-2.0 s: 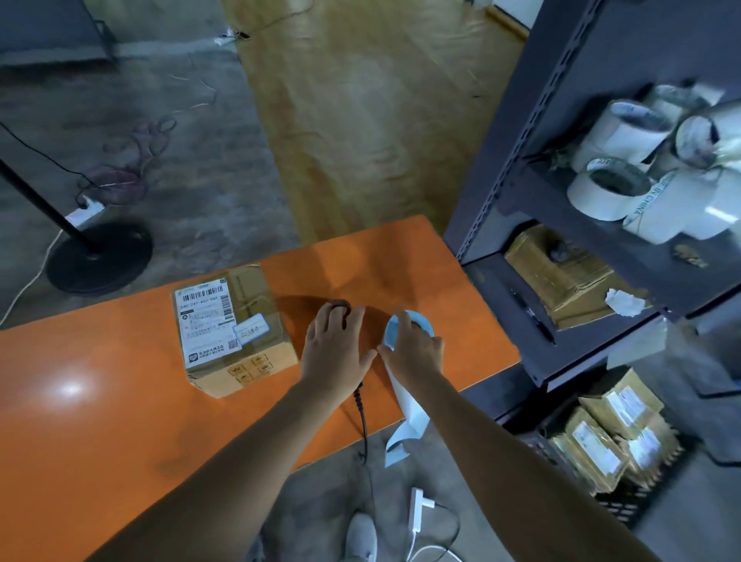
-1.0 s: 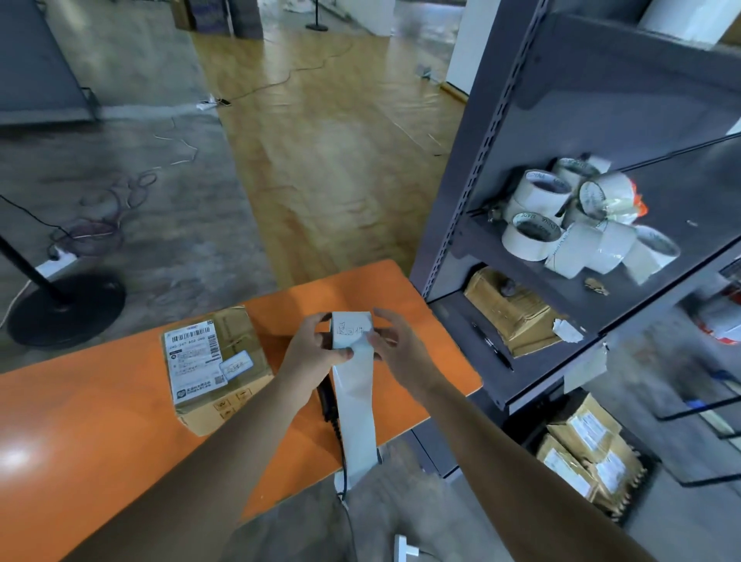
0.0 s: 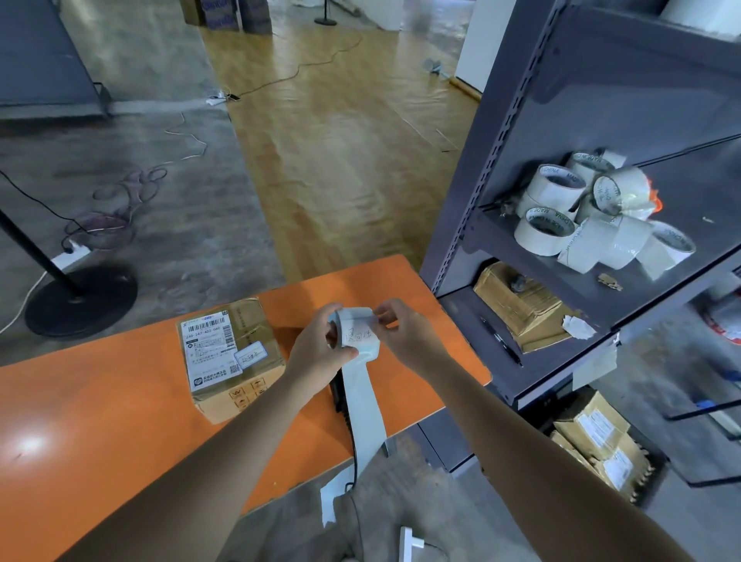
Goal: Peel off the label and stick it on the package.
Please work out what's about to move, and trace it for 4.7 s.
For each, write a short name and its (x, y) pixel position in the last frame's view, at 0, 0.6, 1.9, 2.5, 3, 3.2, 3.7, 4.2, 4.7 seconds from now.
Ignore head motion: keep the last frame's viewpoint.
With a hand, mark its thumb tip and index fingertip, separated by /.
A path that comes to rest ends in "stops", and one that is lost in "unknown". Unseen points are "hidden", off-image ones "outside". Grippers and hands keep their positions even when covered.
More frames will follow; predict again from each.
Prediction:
roll of labels with blue backing: (355, 333) (365, 340) (392, 345) (395, 353) stops
small white label: (361, 331) (366, 330) (384, 321) (356, 327) (356, 331) (342, 322) (263, 305) (247, 316) (252, 326)
left hand: (355, 351)/(342, 305) (360, 350)/(348, 309) (365, 321)/(364, 320) (336, 330)/(343, 329) (337, 336)/(342, 336) (323, 324)/(329, 327) (236, 311)/(245, 314) (188, 340)/(189, 335) (218, 339)/(222, 313)
right hand: (372, 320)/(373, 314) (389, 321)/(383, 322) (403, 326)/(401, 323) (394, 355)/(404, 314) (379, 358)/(388, 339) (371, 318)/(370, 335) (288, 296)/(282, 305) (264, 297)/(263, 309) (275, 313)/(275, 315)

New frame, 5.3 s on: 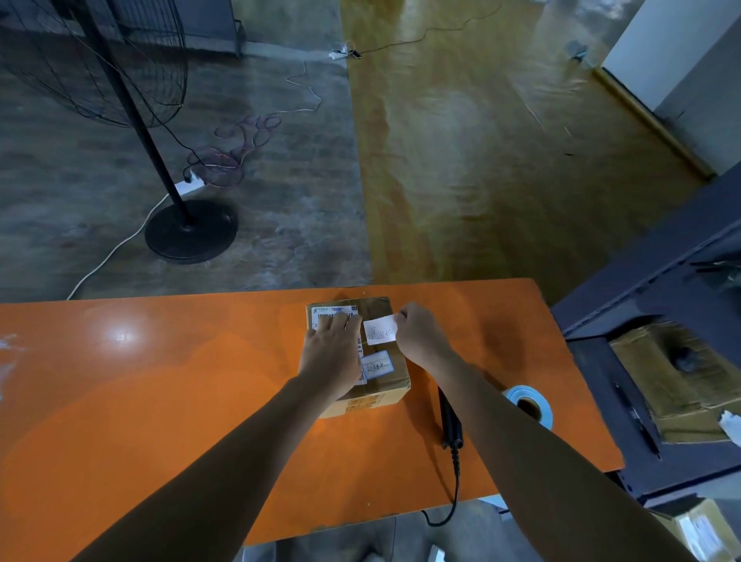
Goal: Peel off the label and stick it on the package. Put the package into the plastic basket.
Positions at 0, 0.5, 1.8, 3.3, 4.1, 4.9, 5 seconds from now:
small white label: (381, 330) (382, 328) (382, 334) (567, 433) hidden hidden outside
cardboard package with shipping label: (359, 355) (359, 355) (360, 354) (511, 432) hidden outside outside
left hand: (357, 345)/(358, 309) (355, 342)/(356, 305) (355, 351)/(366, 314) (473, 438)/(472, 403) outside outside outside
right hand: (401, 315)/(399, 319) (402, 310)/(398, 317) (388, 318)/(403, 332) (558, 452)/(579, 435) unknown

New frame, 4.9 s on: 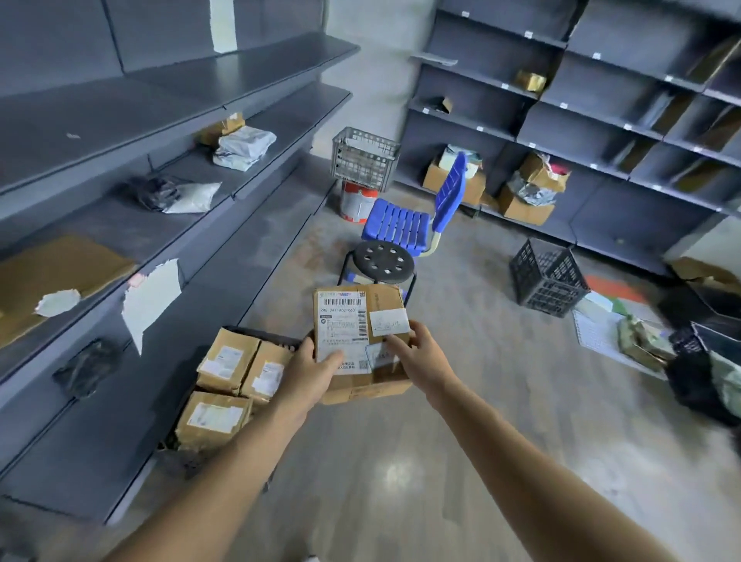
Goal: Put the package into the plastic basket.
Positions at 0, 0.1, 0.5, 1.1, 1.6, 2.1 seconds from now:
small white label: (389, 321) (386, 300) (361, 262) (311, 261) (250, 317) (214, 383)
cardboard package with shipping label: (362, 342) (362, 321) (347, 283) (311, 285) (249, 335) (213, 399)
left hand: (340, 349)/(334, 338) (342, 330)/(336, 320) (338, 292)/(329, 285) (312, 297)/(287, 299) (249, 347)/(241, 353) (225, 411)/(207, 415)
right hand: (385, 335)/(393, 321) (384, 315)/(389, 303) (364, 273)/(362, 267) (318, 271)/(311, 266) (255, 324)/(246, 320) (221, 387)/(215, 383)

